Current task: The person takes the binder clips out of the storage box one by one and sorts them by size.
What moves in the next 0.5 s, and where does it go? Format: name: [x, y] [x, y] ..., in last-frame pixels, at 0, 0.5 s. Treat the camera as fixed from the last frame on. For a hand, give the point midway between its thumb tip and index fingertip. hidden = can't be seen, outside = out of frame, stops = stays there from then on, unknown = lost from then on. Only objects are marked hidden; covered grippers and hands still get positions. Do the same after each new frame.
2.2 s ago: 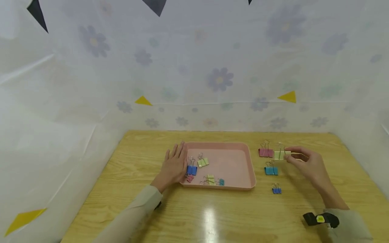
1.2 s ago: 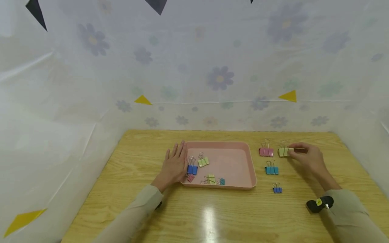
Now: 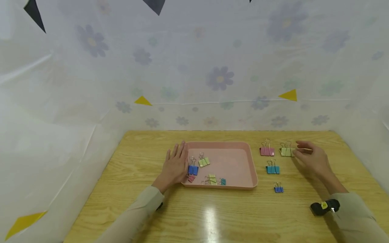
right hand: [296, 147] [289, 142]

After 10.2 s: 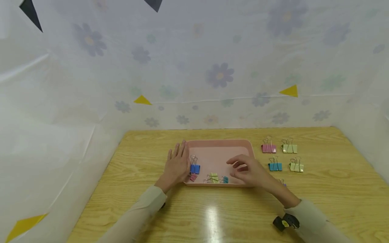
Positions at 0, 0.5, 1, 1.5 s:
right hand: [231, 169] [222, 175] [226, 180] [227, 178]

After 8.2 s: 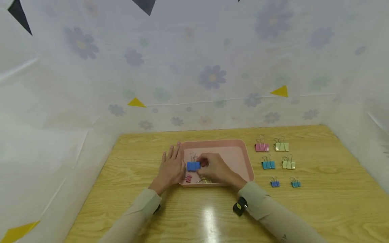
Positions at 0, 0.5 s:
large blue binder clip: [193, 166] [202, 164]
right hand: [198, 168] [207, 167]

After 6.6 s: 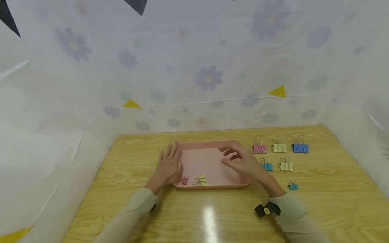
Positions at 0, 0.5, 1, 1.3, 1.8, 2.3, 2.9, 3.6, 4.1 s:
medium yellow binder clip: [202, 180] [202, 180] [202, 180] [202, 179] [204, 173] [212, 164] [231, 159] [246, 160] [263, 159]
right hand: [223, 155] [208, 169] [202, 179] [201, 181] [203, 176] [212, 166] [232, 160] [248, 162] [266, 159]

